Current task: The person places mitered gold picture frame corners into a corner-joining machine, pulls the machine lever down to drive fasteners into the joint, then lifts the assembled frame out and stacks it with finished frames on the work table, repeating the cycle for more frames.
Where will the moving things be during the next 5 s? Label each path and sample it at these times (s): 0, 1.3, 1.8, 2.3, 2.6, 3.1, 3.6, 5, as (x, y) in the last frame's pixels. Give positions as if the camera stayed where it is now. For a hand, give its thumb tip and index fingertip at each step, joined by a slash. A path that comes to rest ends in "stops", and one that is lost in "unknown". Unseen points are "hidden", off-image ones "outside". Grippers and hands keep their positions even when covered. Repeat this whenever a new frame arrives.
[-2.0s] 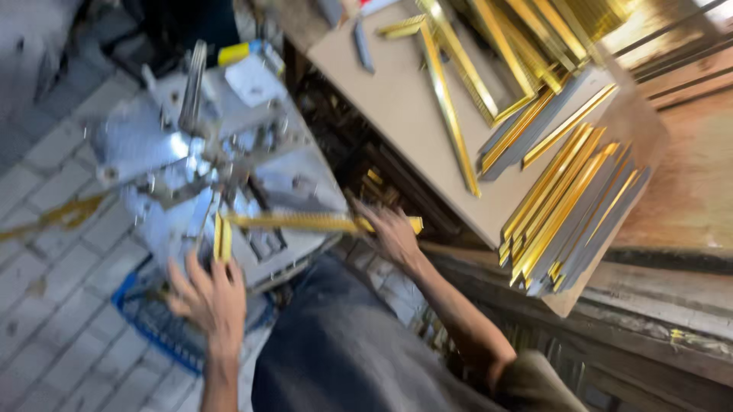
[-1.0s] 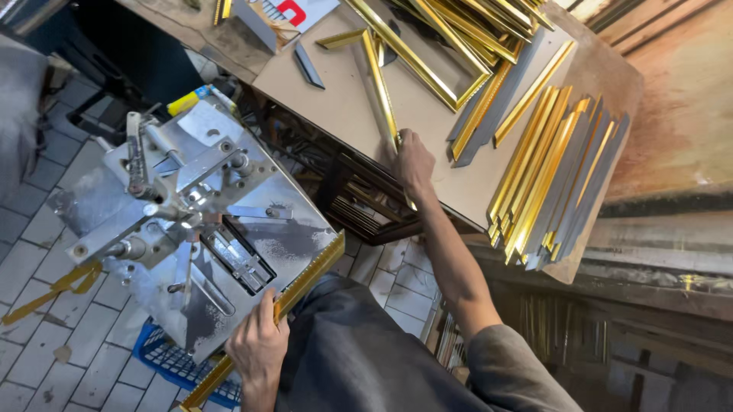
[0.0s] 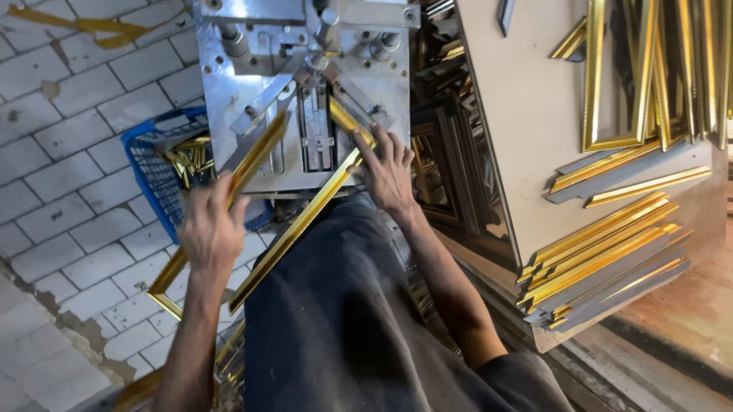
gold L-shaped frame half: (229, 192) (222, 181) (233, 157) (17, 177) (225, 180) (221, 176) (223, 184) (523, 136)
gold L-shaped frame half: (304, 220) (306, 167) (278, 197) (9, 267) (254, 226) (297, 170) (301, 174) (482, 162)
left hand: (245, 203)/(229, 178) (290, 121)/(283, 107) (171, 251)/(161, 246) (34, 123)/(50, 115) (339, 112)/(321, 111) (287, 126)/(280, 109) (287, 126)/(281, 110) (335, 154)/(323, 135)
right hand: (347, 169)/(355, 132) (339, 137)/(358, 108) (333, 160)/(350, 126) (354, 138)/(361, 101) (341, 147)/(356, 107) (340, 137)/(345, 111) (342, 141)/(362, 121) (489, 216)/(504, 197)

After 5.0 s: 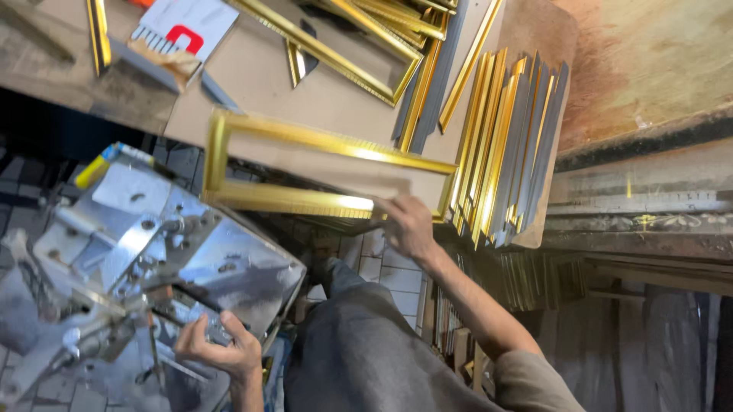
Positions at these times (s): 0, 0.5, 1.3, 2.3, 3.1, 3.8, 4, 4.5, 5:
gold L-shaped frame half: (332, 145) (323, 25) (312, 83) (312, 83) (312, 83) hidden hidden hidden hidden
gold L-shaped frame half: (321, 204) (301, 63) (299, 104) (299, 104) (299, 104) hidden hidden hidden hidden
stack of gold picture frames: (389, 23) (389, 23) (389, 23) outside outside (320, 54) (324, 58) (325, 46) (331, 42)
left hand: (231, 308)/(205, 313) (231, 298)/(212, 304) (223, 296)/(201, 303) (236, 307)/(217, 309) (232, 301)/(212, 301) (281, 213)/(255, 202) (280, 215)/(254, 206) (273, 216)/(250, 208) (281, 206)/(262, 197)
right hand: (377, 215)/(369, 195) (337, 94)/(341, 69) (353, 29)/outside (346, 42)/outside (347, 20)/(350, 14) (334, 113)/(338, 92) (334, 113)/(330, 91) (327, 125)/(310, 84) (351, 107)/(319, 64)

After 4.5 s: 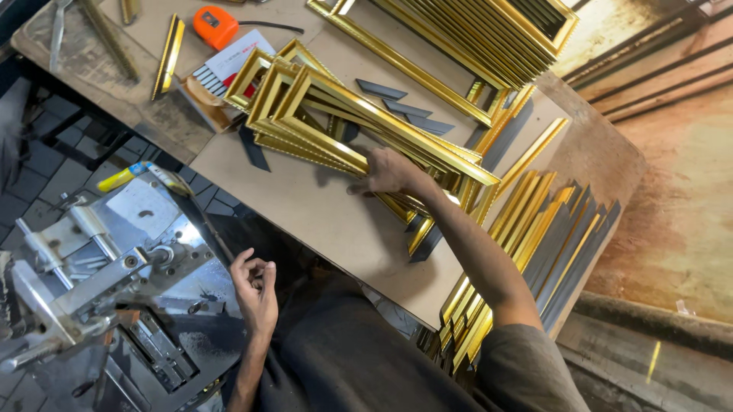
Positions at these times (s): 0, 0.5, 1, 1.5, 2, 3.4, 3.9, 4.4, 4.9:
stack of gold picture frames: (372, 128) (380, 128) (366, 230) (378, 251) (362, 258) (348, 266) (340, 278) (343, 283) (332, 287)
left hand: (272, 265)/(253, 249) (283, 256)/(269, 241) (203, 249)/(239, 233) (241, 284)/(246, 275) (275, 298)/(243, 270) (251, 318)/(240, 281) (257, 335)/(257, 310) (262, 350)/(252, 311) (247, 349)/(231, 311)
right hand: (354, 193)/(354, 147) (382, 185)/(368, 131) (403, 271)/(354, 248) (393, 289)/(360, 269) (377, 282)/(346, 247) (437, 235)/(438, 204) (445, 219)/(452, 187) (469, 235)/(452, 192) (454, 243)/(451, 182)

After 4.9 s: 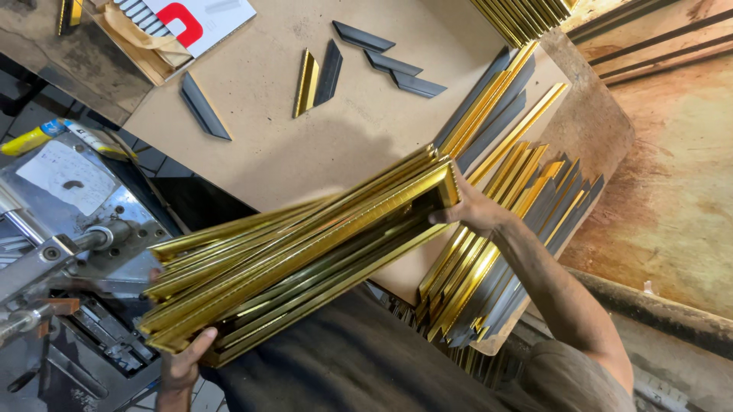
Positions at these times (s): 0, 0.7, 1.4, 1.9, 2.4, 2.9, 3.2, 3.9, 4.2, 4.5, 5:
stack of gold picture frames: (304, 261) (292, 200) (280, 196) (371, 31) outside outside outside outside outside outside hidden
left hand: (211, 327)/(192, 286) (227, 279)/(209, 235) (178, 174)/(177, 143) outside outside outside outside (262, 206)/(264, 193) (275, 246)/(277, 232) (261, 267)/(262, 253) (237, 318)/(238, 305)
right hand: (438, 220)/(437, 148) (415, 189)/(415, 112) (397, 175)/(393, 102) (564, 109)/(560, 33) outside outside/(581, 14) outside/(587, 8) (456, 203)/(436, 202) (427, 188)/(406, 192) (396, 203)/(375, 206) (372, 243)/(354, 246)

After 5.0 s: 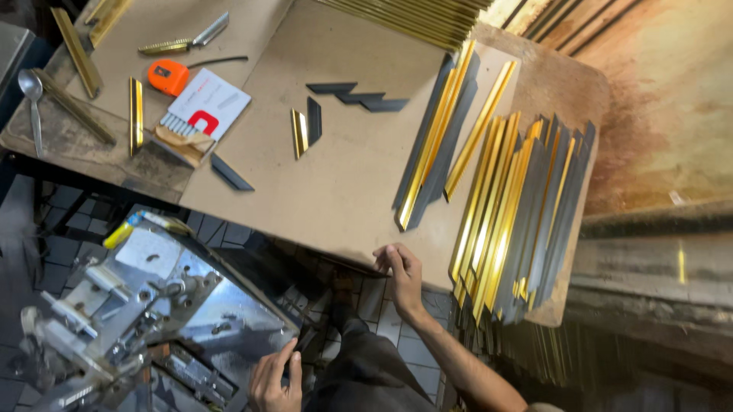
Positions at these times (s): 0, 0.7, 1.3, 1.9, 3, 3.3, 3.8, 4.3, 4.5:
short mitered molding piece: (230, 173) (230, 173) (230, 173) (230, 173) (238, 277) (262, 408) outside (319, 381) (325, 387)
short mitered molding piece: (299, 133) (299, 133) (299, 133) (280, 159) (292, 191) stops
short gray-backed molding piece: (314, 119) (314, 119) (314, 119) (291, 144) (303, 176) stops
bunch of short gray molding pieces: (359, 97) (359, 97) (359, 97) (329, 119) (317, 150) stops
long gold molding strip: hidden hidden hidden hidden hidden hidden (564, 222) (552, 202) (547, 202)
left hand: (296, 355)/(294, 342) outside (221, 376)/(221, 371) (219, 404)/(221, 396) (252, 369)/(239, 356) (293, 390)/(305, 365) outside/(292, 402) (322, 390)/(329, 373) (328, 396)/(335, 378)
right hand: (390, 249)/(376, 257) (384, 345)/(371, 347) (393, 173)/(402, 146) (296, 157)/(292, 130) (281, 273)/(287, 271) outside/(299, 397) (503, 278)/(499, 263) (524, 227)/(538, 214) (540, 220)/(555, 203)

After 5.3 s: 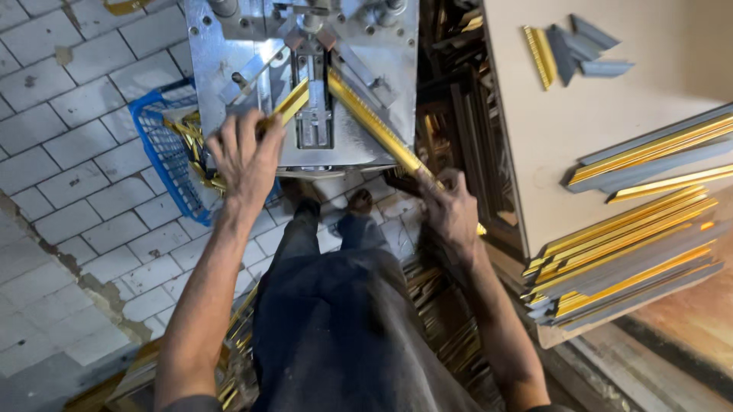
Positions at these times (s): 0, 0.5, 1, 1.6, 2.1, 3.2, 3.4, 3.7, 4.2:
short mitered molding piece: (286, 105) (287, 66) (291, 66) (295, 64) outside outside outside outside hidden
short mitered molding piece: (538, 56) (538, 56) (538, 56) (538, 56) (538, 56) (309, 142) (272, 155) (277, 159) (297, 87)
long gold molding strip: (395, 147) (388, 125) (391, 128) (394, 128) (589, 92) (609, 82) stops
long gold molding strip: hidden hidden hidden hidden hidden (640, 283) (646, 283) (658, 276) (399, 139)
left hand: (275, 125)/(275, 117) (287, 99)/(278, 79) (290, 94)/(276, 83) (283, 89)/(274, 90) (264, 126)/(245, 96) (260, 121)/(265, 127) (252, 132)/(258, 140) (260, 150)/(245, 134) (284, 112)/(286, 94)
right hand: (420, 191)/(417, 169) (354, 106)/(354, 84) (354, 101)/(356, 85) (354, 110)/(363, 83) (533, 190)/(552, 174) (565, 236)/(597, 236) (597, 256)/(617, 266) (626, 277)/(648, 279) (415, 199)/(419, 192)

